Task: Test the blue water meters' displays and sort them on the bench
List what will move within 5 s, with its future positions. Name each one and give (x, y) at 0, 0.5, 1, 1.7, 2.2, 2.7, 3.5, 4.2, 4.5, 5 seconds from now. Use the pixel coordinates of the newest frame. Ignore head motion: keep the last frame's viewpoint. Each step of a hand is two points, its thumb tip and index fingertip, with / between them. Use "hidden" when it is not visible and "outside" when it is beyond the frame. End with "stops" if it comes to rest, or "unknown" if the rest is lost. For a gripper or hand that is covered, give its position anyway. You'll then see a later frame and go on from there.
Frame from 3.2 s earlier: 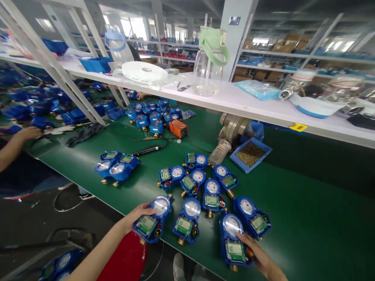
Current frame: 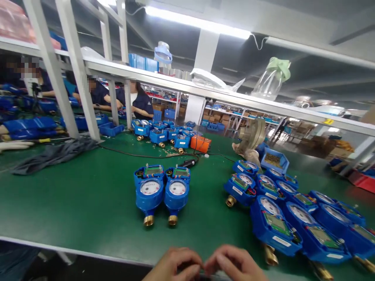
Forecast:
left hand: (204, 268)/(206, 273) (158, 174)/(156, 164) (160, 172)/(160, 164) (160, 172)/(162, 164) (160, 172)/(162, 165) (161, 172)/(162, 164) (161, 171)/(162, 164) (161, 171)/(161, 164) (161, 171)/(161, 163) (144, 176)/(142, 170)

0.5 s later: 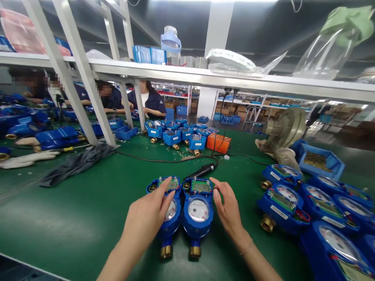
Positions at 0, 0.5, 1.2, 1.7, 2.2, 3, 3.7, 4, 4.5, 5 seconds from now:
left hand: (173, 195)/(170, 179) (176, 188)/(175, 176) (176, 188)/(177, 178) (176, 188)/(177, 178) (177, 188)/(177, 177) (176, 188)/(177, 177) (176, 188)/(177, 177) (176, 188)/(176, 176) (157, 199)/(155, 189) (164, 202)/(169, 201)
right hand: (215, 191)/(212, 179) (211, 191)/(208, 180) (211, 194)/(209, 181) (211, 194)/(209, 181) (211, 194)/(209, 180) (212, 192)/(209, 181) (211, 193)/(209, 181) (211, 192)/(208, 181) (216, 189)/(215, 183) (204, 199)/(195, 198)

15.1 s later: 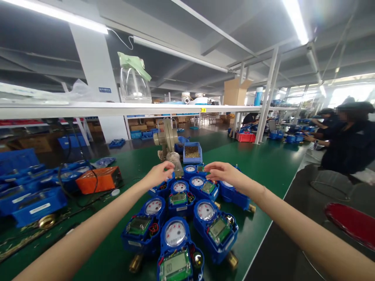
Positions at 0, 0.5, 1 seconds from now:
left hand: (173, 170)/(174, 168) (193, 164)/(188, 168) (191, 160)/(190, 163)
right hand: (210, 172)/(206, 170) (203, 158)/(200, 165) (202, 148)/(198, 157)

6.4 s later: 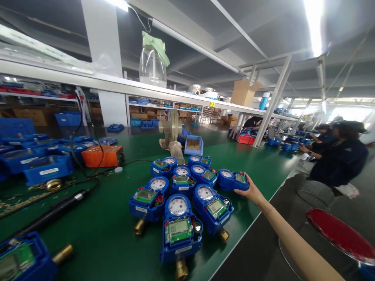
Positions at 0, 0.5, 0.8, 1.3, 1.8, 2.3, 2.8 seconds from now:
right hand: (235, 188)/(245, 172) (236, 188)/(247, 174) (233, 200)/(236, 184) (55, 244)/(67, 229) (32, 234)/(7, 256) (33, 241)/(4, 266) (60, 219)/(21, 252)

